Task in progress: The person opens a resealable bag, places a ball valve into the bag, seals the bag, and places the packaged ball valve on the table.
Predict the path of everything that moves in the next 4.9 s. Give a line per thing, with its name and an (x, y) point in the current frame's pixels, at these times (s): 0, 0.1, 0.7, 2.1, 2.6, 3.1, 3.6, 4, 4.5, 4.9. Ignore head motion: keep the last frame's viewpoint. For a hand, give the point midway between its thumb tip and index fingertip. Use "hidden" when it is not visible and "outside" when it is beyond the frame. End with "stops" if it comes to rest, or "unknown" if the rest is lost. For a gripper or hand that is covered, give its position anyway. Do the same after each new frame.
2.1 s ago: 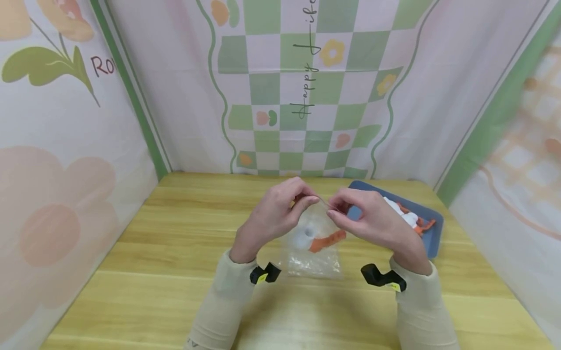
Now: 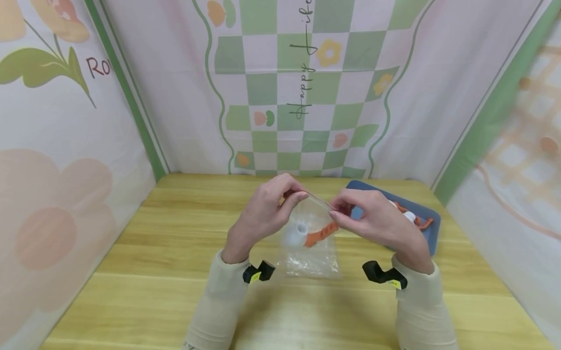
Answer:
clear zip bag containing a white and orange ball valve: (307, 227) (307, 225) (303, 223) (310, 219) (322, 224) (317, 224) (300, 225) (271, 238) (251, 256) (244, 253)
left hand: (317, 196) (317, 196) (313, 192) (305, 188) (307, 200) (316, 206) (306, 207) (285, 217) (268, 233) (259, 225)
right hand: (344, 217) (345, 217) (345, 217) (359, 210) (361, 198) (343, 195) (326, 197) (298, 217) (274, 234) (265, 224)

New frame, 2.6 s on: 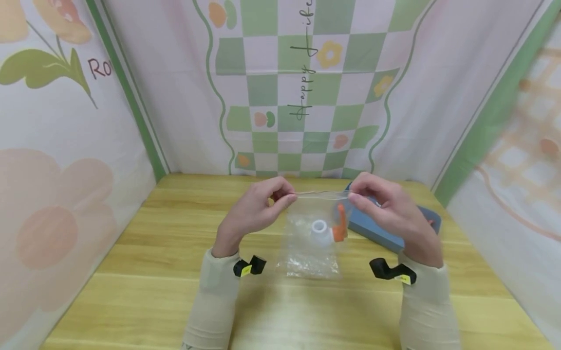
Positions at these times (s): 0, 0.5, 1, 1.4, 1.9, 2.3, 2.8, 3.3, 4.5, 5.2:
clear zip bag containing a white and orange ball valve: (322, 225) (314, 224) (299, 223) (271, 236) (247, 254) (242, 251) (233, 236) (230, 224) (223, 219) (223, 219)
clear zip bag with red seal line: (312, 256) (312, 256) (312, 256) (312, 256) (312, 256) (312, 256) (312, 256) (312, 256) (302, 243) (307, 239)
left hand: (307, 201) (316, 206) (306, 207) (285, 218) (268, 234) (259, 226) (249, 210) (235, 205) (276, 210) (313, 217)
right hand: (361, 199) (343, 196) (326, 198) (298, 218) (274, 235) (265, 225) (255, 211) (269, 204) (315, 218) (327, 214)

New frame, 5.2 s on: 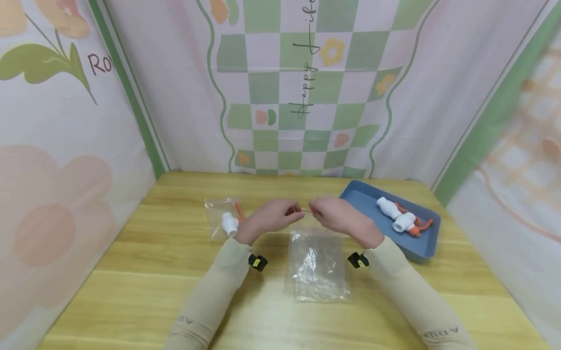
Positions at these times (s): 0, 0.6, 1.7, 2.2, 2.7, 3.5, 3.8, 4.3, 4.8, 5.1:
clear zip bag with red seal line: (316, 243) (320, 216) (295, 181) (291, 179) (291, 183) (312, 201) (319, 207) (319, 205) (324, 195) (322, 193)
left hand: (314, 215) (315, 201) (319, 186) (316, 189) (319, 200) (321, 204) (322, 205) (318, 202) (315, 199) (302, 192)
right hand: (328, 213) (331, 193) (321, 187) (317, 189) (319, 195) (324, 201) (325, 202) (325, 199) (333, 194) (340, 185)

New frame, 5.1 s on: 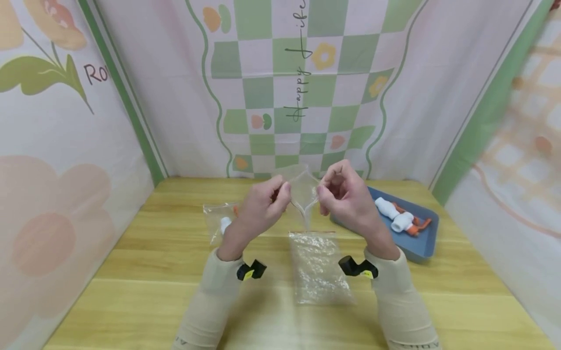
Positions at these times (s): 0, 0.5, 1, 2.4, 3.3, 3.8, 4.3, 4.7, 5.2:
left hand: (296, 195) (282, 197) (277, 208) (294, 215) (316, 196) (313, 192) (308, 183) stops
right hand: (334, 187) (334, 194) (326, 188) (319, 180) (315, 176) (312, 180) (337, 176) (363, 175) (377, 186)

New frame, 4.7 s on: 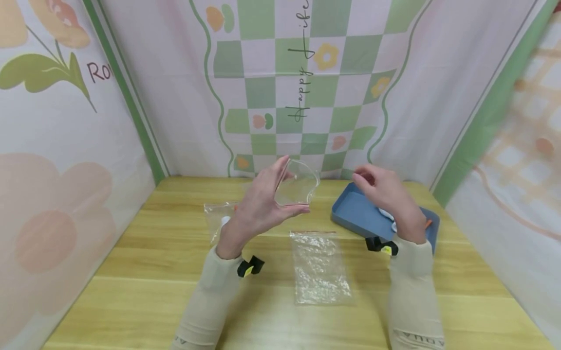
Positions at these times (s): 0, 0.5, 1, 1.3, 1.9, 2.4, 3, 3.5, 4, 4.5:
clear zip bag with red seal line: (295, 192) (295, 193) (295, 194) (296, 194) (295, 195) (295, 195) (294, 195) (296, 196) (298, 199) (299, 203)
white ball valve with orange handle: (406, 224) (406, 224) (406, 224) (406, 224) (401, 224) (400, 225) (400, 225) (399, 203) (380, 179) (361, 174)
left hand: (311, 184) (312, 185) (313, 187) (314, 187) (315, 187) (315, 186) (315, 187) (316, 188) (319, 190) (322, 194)
right hand: (365, 175) (378, 187) (404, 203) (412, 209) (415, 218) (411, 222) (407, 220) (406, 201) (391, 176) (377, 176)

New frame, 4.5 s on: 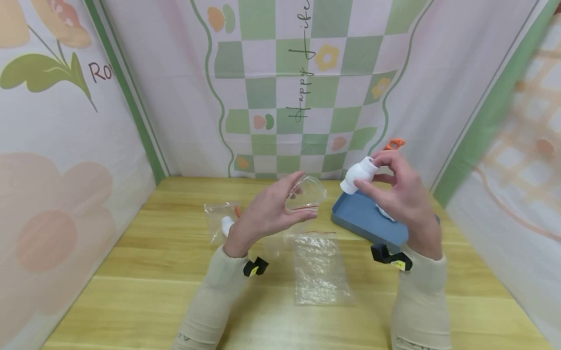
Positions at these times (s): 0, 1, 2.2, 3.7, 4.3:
clear zip bag with red seal line: (300, 203) (296, 225) (294, 232) (298, 222) (317, 219)
white ball valve with orange handle: (362, 174) (307, 199) (302, 205) (297, 238) (325, 237)
left hand: (323, 194) (328, 200) (324, 196) (313, 188) (309, 196)
right hand: (377, 177) (327, 206) (322, 212) (332, 197) (358, 184)

